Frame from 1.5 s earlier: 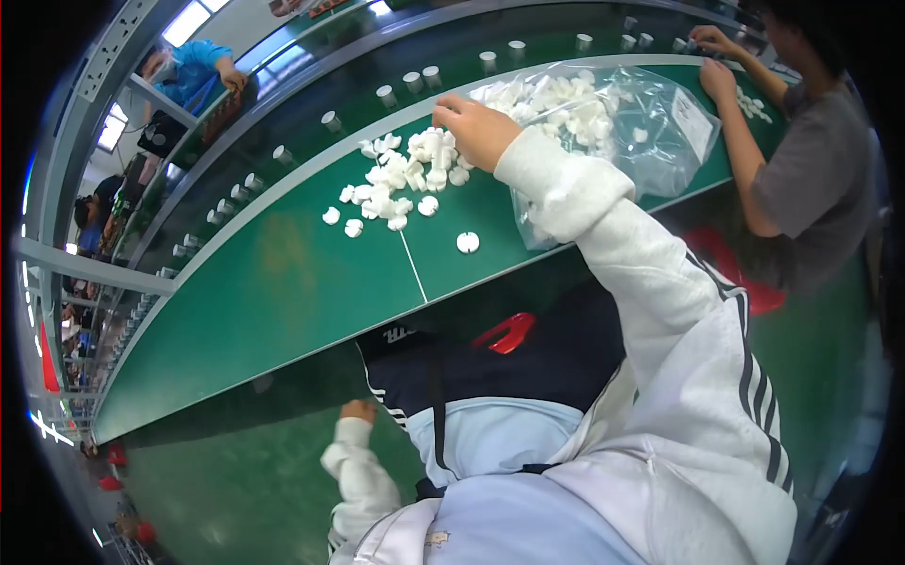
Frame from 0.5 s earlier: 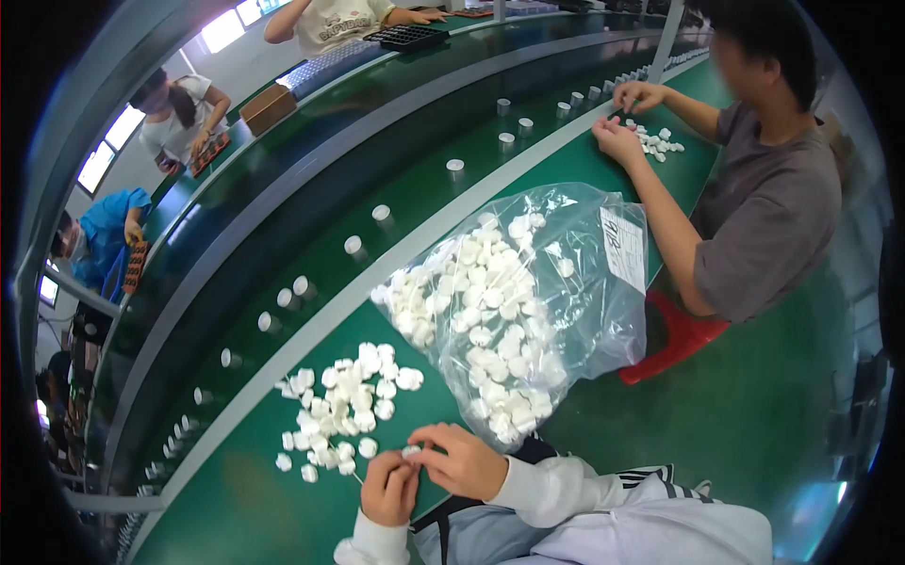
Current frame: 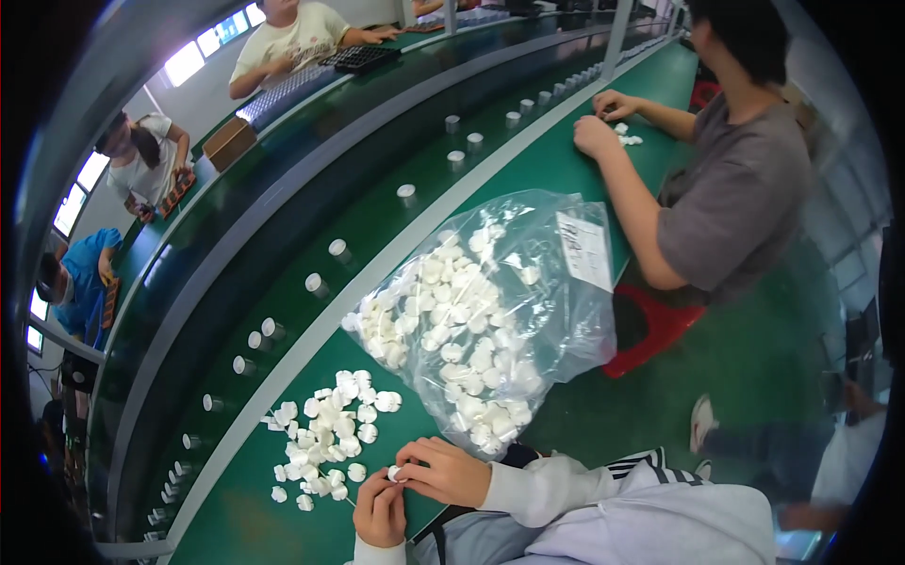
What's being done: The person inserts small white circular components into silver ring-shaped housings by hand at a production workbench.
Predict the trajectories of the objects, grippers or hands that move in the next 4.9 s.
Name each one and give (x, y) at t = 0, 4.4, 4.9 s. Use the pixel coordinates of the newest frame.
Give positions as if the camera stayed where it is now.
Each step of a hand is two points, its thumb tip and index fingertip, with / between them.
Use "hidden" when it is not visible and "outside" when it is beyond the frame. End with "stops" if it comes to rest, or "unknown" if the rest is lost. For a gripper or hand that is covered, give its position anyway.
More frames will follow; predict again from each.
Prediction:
white circular plastic component: (396, 473) (415, 461) (414, 457)
left hand: (399, 488)/(397, 488) outside/(134, 561) (498, 454)/(516, 432)

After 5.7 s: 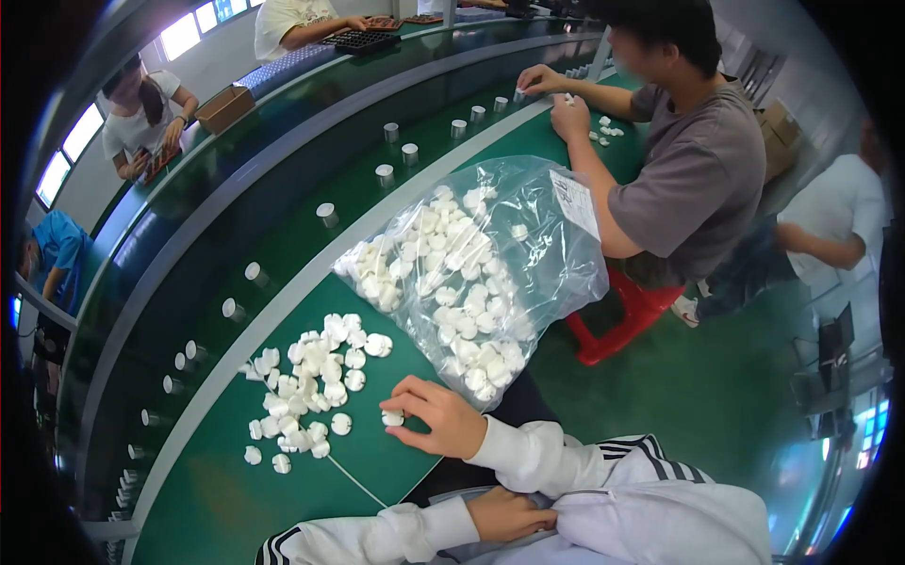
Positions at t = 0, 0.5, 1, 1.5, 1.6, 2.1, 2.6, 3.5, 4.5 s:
right hand: (395, 431)/(386, 408) (394, 426)/(391, 405) (393, 428)/(389, 407) (390, 427)/(386, 405) (390, 428)/(386, 406) (396, 421)/(387, 401) (414, 430)/(402, 423) (417, 431)/(394, 425) (412, 423)/(400, 420)

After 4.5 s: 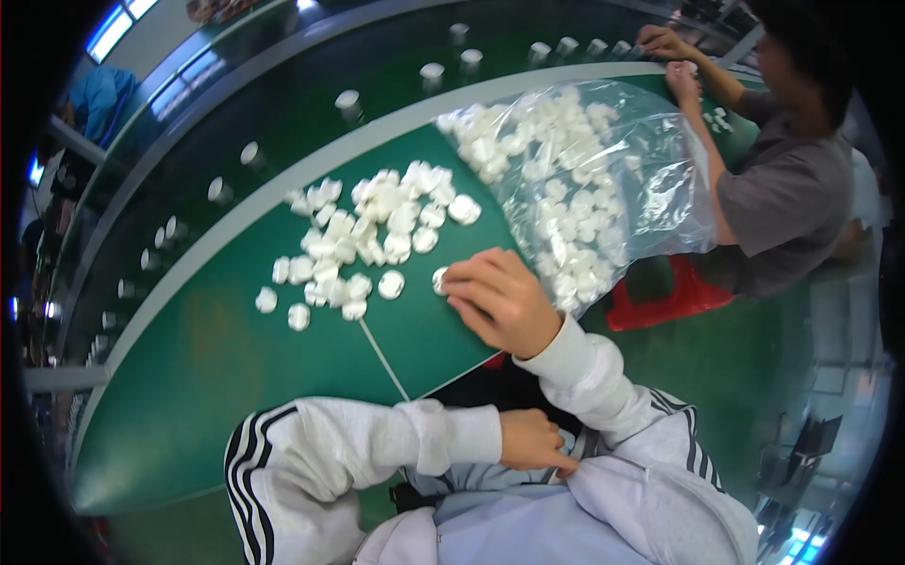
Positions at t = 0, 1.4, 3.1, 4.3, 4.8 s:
white circular plastic component: (443, 281) (419, 278) stops
left hand: (535, 460)/(564, 466) (511, 463)/(542, 468) stops
right hand: (456, 301)/(448, 291) (430, 305)/(432, 289) (424, 296)/(425, 280) stops

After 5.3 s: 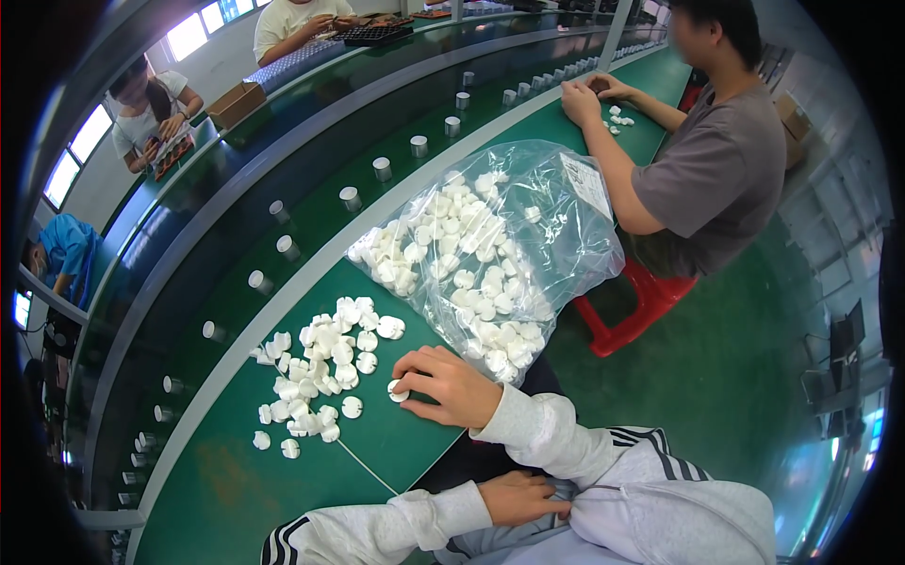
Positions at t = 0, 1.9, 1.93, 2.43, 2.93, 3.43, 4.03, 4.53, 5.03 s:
white circular plastic component: (399, 390) (393, 390) (394, 391) (394, 382) (427, 401) (507, 82) (484, 112) (383, 247) (379, 416)
silver ring-shaped housing: (509, 97) (509, 97) (509, 97) (509, 97) (509, 97) (509, 97) (455, 108) (371, 262) (425, 414)
left hand: (539, 510)/(561, 507) (535, 511)/(558, 509) (535, 511)/(558, 509) (631, 532)/(644, 519) unknown
right hand: (407, 405)/(402, 393) (401, 406)/(398, 394) (401, 406)/(397, 393) (400, 393)/(396, 379) (434, 410)/(429, 391) (504, 84)/(500, 74) (487, 125)/(484, 122) (446, 267)/(404, 269) (428, 410)/(380, 416)

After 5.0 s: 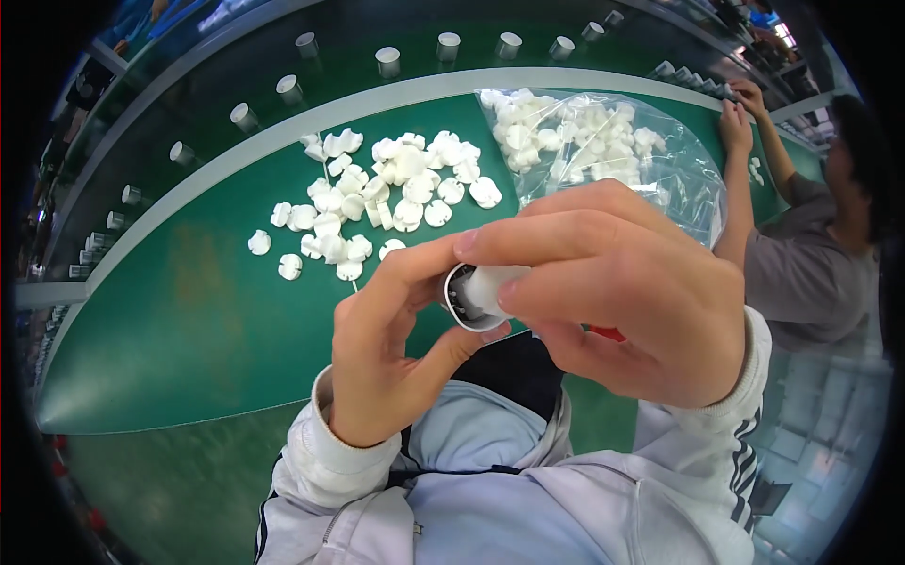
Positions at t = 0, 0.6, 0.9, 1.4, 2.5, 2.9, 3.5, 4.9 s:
white circular plastic component: (491, 290) (450, 322) (474, 329) (466, 343) (406, 40) (390, 26) hidden hidden
silver ring-shaped housing: (471, 297) (448, 320) (463, 330) (459, 350) (401, 42) (388, 29) hidden hidden
white circular plastic component: (485, 192) (485, 192) (485, 192) (485, 192) (485, 192) (485, 192) hidden (649, 280)
silver ring-shaped housing: (663, 69) (663, 69) (663, 69) (663, 69) (663, 69) (663, 69) (663, 69) (627, 95)
left hand: (490, 324)/(473, 229) (474, 345)/(471, 261) (484, 359)/(498, 270) (482, 380)/(499, 289) (411, 61)/(415, 29) (399, 36)/(391, 15) (491, 33)/(501, 16) (598, 91)/(589, 80)
right hand: (542, 310)/(520, 298) (504, 344)/(479, 321) (538, 353)/(525, 354) (518, 372)/(517, 358) (574, 400)/(584, 381) (576, 405)/(581, 390) (464, 204)/(464, 193) (648, 316)/(657, 248)

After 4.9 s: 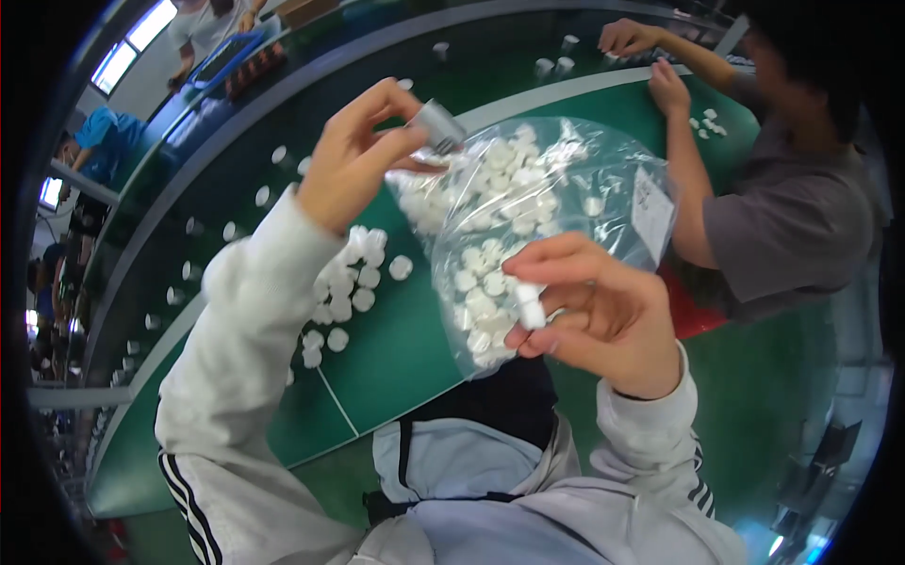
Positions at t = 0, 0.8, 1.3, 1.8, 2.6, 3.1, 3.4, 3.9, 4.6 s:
white circular plastic component: (530, 305) (348, 354) (345, 358) (365, 373) (371, 367) (367, 347) (359, 185) (365, 91) hidden
silver ring-shaped housing: (438, 129) (351, 347) (347, 353) (370, 368) (370, 366) (372, 347) (376, 340) (363, 98) hidden
left hand: (427, 134)/(423, 125) (372, 381)/(304, 285) (365, 383)/(294, 285) (377, 396)/(314, 301) (380, 397)/(323, 325) (384, 381)/(328, 317) (378, 364)/(347, 311) (365, 104)/(367, 80) (408, 111)/(409, 86)
right hand: (539, 343)/(519, 271) (401, 372)/(365, 358) (398, 393)/(364, 372) (418, 402)/(389, 389) (411, 408)/(398, 378) (418, 393)/(394, 362) (413, 381)/(395, 353) (443, 382)/(425, 370) (383, 311)/(377, 299)

